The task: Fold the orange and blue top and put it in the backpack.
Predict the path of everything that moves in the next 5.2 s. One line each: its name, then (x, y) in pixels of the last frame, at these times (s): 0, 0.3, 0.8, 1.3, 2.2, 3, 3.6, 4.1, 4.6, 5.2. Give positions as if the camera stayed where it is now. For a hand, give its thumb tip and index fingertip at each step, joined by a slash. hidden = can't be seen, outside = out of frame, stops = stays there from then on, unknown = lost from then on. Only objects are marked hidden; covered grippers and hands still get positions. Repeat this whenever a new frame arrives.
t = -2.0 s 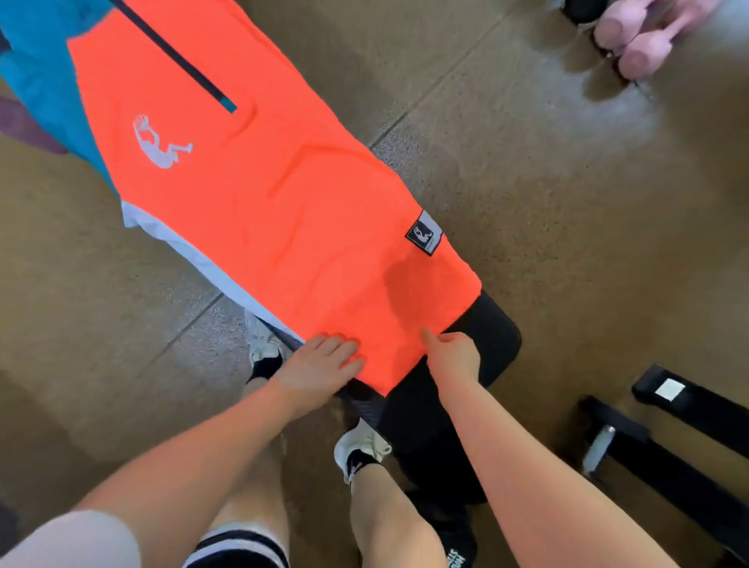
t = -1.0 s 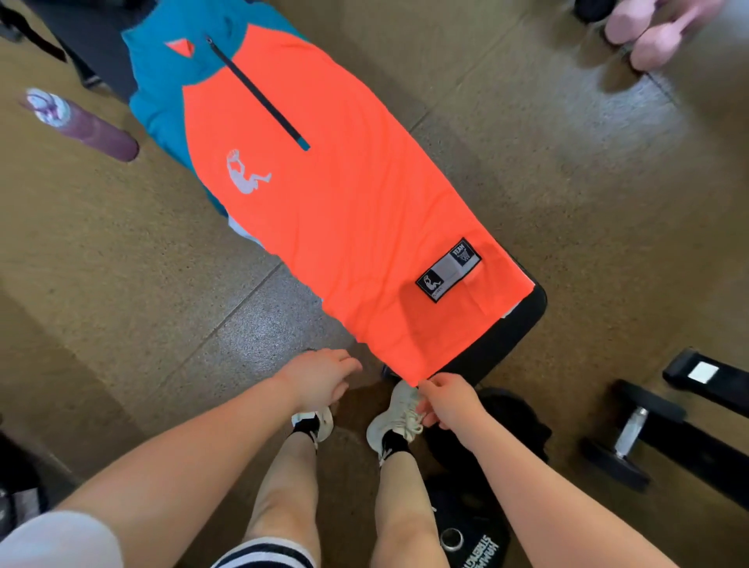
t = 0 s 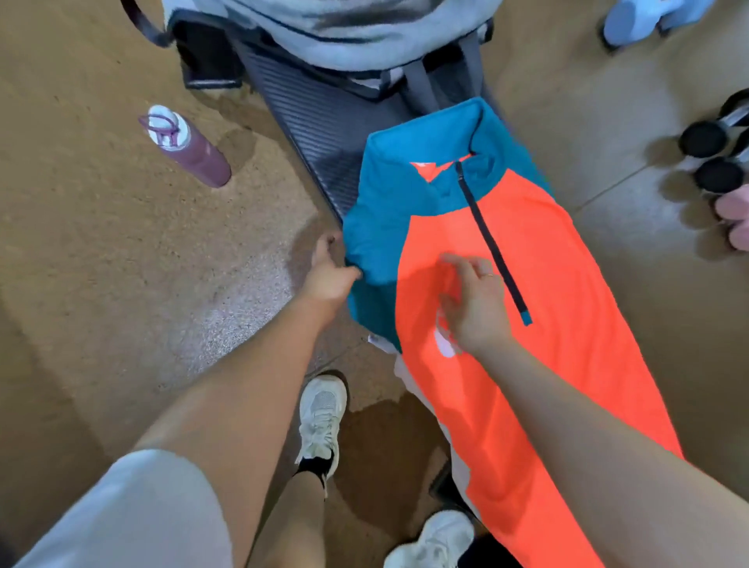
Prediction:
orange and blue zip top: (532, 345) (518, 336) (535, 359) (530, 329) (552, 325) (549, 339) (570, 355) (584, 357) (564, 358) (570, 363)
left hand: (355, 283)/(349, 248) (313, 275)/(308, 276) (476, 256)/(490, 218) (497, 244)/(488, 142) (491, 223)/(493, 135) (626, 324)/(603, 324) (603, 336)/(601, 296) (630, 278)/(616, 267) (631, 348)/(614, 340) (584, 395)/(621, 356)
right hand: (450, 301)/(443, 260) (433, 309)/(437, 257) (564, 270)/(552, 252) (520, 188)/(508, 151) (607, 195)/(602, 169) (610, 438)/(617, 430) (651, 471)/(667, 472) outside/(731, 446) (718, 482)/(712, 481) (628, 415)/(619, 389)

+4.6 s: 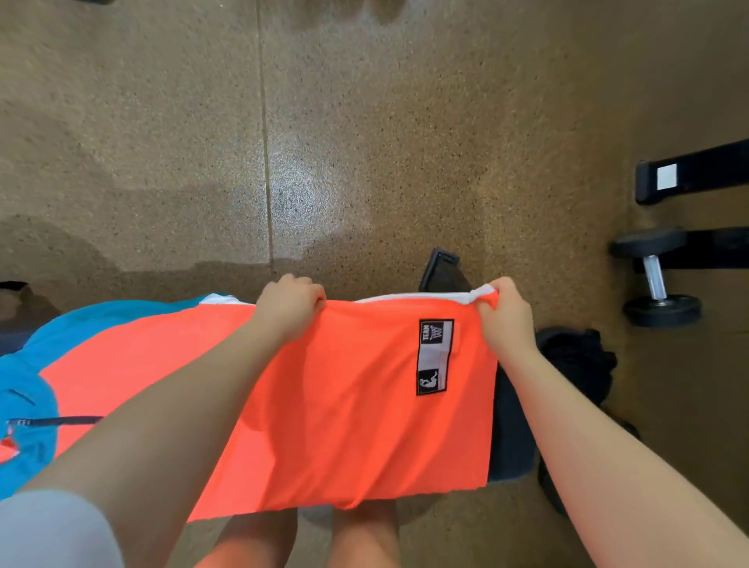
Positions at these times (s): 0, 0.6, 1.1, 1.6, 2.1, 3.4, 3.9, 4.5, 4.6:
orange and blue zip top: (258, 404) (268, 397) (279, 401) (253, 434) (215, 485) (177, 525) (203, 487) (221, 458) (216, 471)
left hand: (322, 293)/(318, 291) (318, 383)/(317, 315) (203, 482)/(190, 402) (68, 479)/(28, 448) (10, 479)/(2, 469) (68, 554)/(72, 526) (68, 526)/(90, 485) (65, 493)/(54, 501) (73, 502)/(65, 483)
right hand: (478, 295)/(479, 294) (359, 355)/(359, 318) (341, 420)/(338, 361) (247, 535)/(257, 499) (237, 508)/(259, 495) (134, 518)/(137, 507) (194, 439)/(191, 426) (188, 399)/(202, 368) (212, 428)/(221, 404)

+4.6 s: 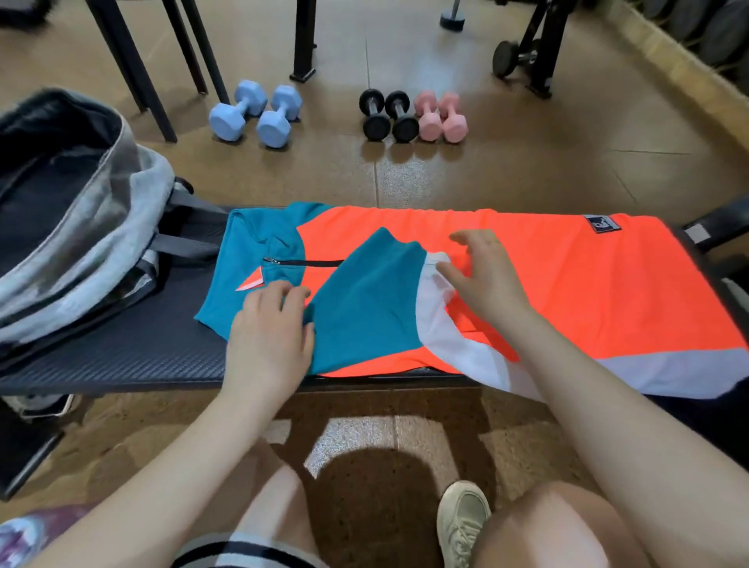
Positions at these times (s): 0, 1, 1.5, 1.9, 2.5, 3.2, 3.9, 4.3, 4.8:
orange and blue zip top: (451, 299) (439, 289) (432, 284) (472, 289) (450, 288) (465, 288) (447, 290) (443, 291) (461, 292)
left hand: (305, 324)/(301, 304) (458, 329)/(417, 268) (608, 364)/(610, 338) (617, 335)/(601, 336) (633, 336)/(593, 327) (632, 304)/(605, 315) (606, 297)/(590, 300) (578, 314)/(560, 302) (546, 334)/(468, 268)
right hand: (438, 267)/(446, 245) (540, 325)/(561, 319) (654, 403)/(665, 359) (744, 345)/(746, 357) (712, 340)/(710, 327) outside (726, 304)/(715, 291) outside/(742, 287) (632, 327)/(596, 280)

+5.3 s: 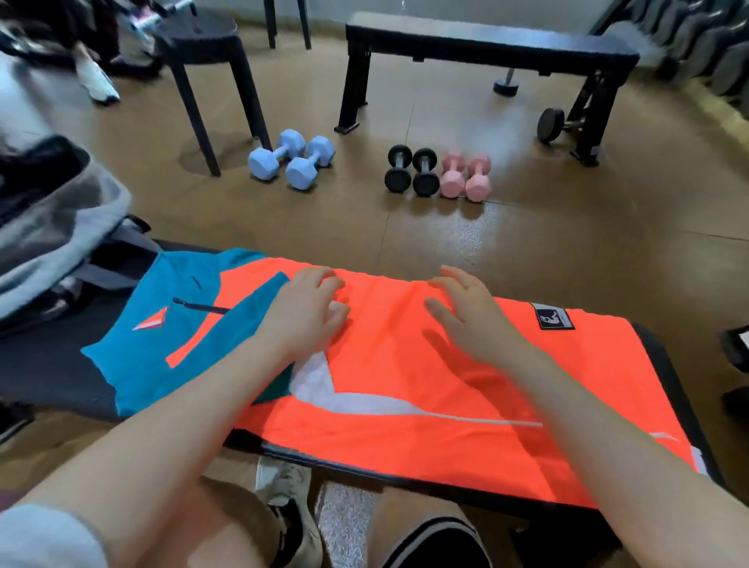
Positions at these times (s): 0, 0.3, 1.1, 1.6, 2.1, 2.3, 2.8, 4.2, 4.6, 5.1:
orange and blue zip top: (369, 369) (360, 361) (350, 337) (357, 332) (356, 356) (361, 358) (358, 352) (363, 361) (360, 362) (360, 373)
left hand: (348, 308)/(336, 298) (297, 242)/(297, 237) (298, 240)/(287, 230) (280, 247)/(276, 236) (261, 264)/(270, 263) (322, 302)/(307, 290) (251, 282)/(254, 256) (215, 275)/(217, 292) (300, 252)/(298, 252) (372, 268)/(364, 268)
right hand: (420, 300)/(426, 286) (350, 250)/(346, 258) (305, 252)/(294, 235) (356, 233)/(365, 218) (285, 314)/(282, 290) (373, 268)/(356, 259) (346, 261)/(352, 264) (327, 302)/(332, 304) (381, 262)/(372, 261) (417, 284)/(413, 287)

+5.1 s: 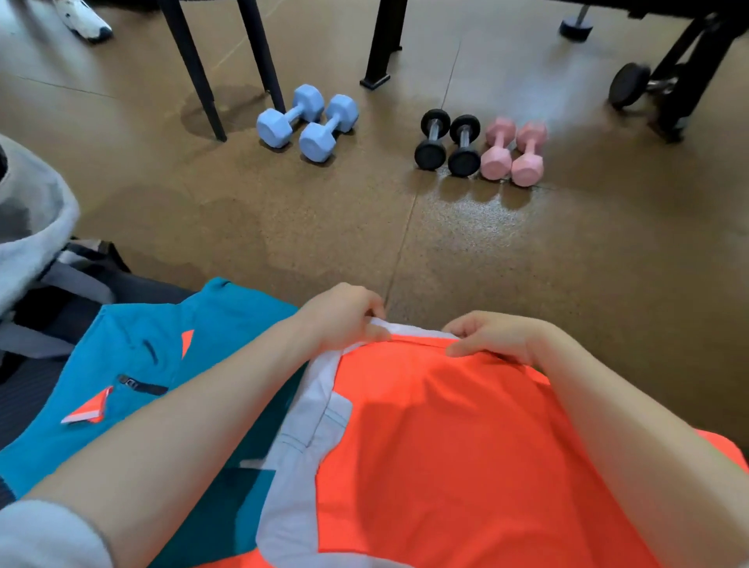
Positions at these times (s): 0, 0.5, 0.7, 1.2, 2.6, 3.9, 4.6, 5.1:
orange and blue zip top: (363, 463) (363, 483) (364, 491) (367, 484) (390, 496) (453, 558) (379, 557) (193, 488)
left hand: (387, 330)/(378, 324) (347, 389)/(361, 381) (443, 446)/(424, 407) (478, 446)/(473, 441) (424, 441)/(367, 338) outside outside outside/(0, 460)
right hand: (446, 358)/(440, 360) (575, 460)/(566, 441) (624, 508)/(606, 468) outside/(747, 480) (532, 501)/(536, 408) (725, 466)/(723, 460) (496, 414)/(477, 405) (125, 278)/(124, 291)

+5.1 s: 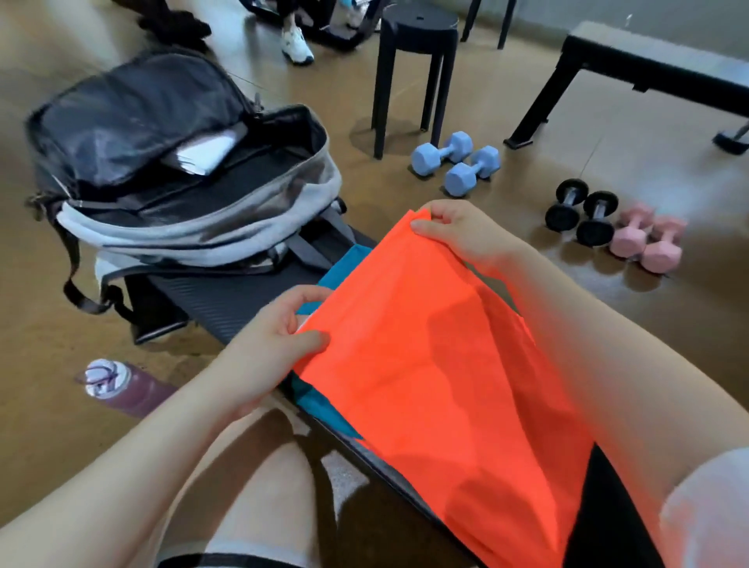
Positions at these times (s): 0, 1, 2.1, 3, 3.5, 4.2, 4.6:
orange and blue zip top: (439, 381) (422, 370) (426, 382) (541, 465) (444, 390) (455, 396) (460, 386)
left hand: (330, 343)/(348, 306) (385, 382)/(350, 321) outside/(498, 526) (456, 505)/(505, 525) (375, 366)/(354, 365) (475, 485)/(423, 355) (476, 537)/(448, 443)
right hand: (412, 224)/(413, 232) (379, 341)/(372, 300) (562, 368)/(584, 379) (638, 355)/(640, 354) (496, 276)/(492, 279) (500, 355)/(487, 311) (547, 435)/(534, 383)

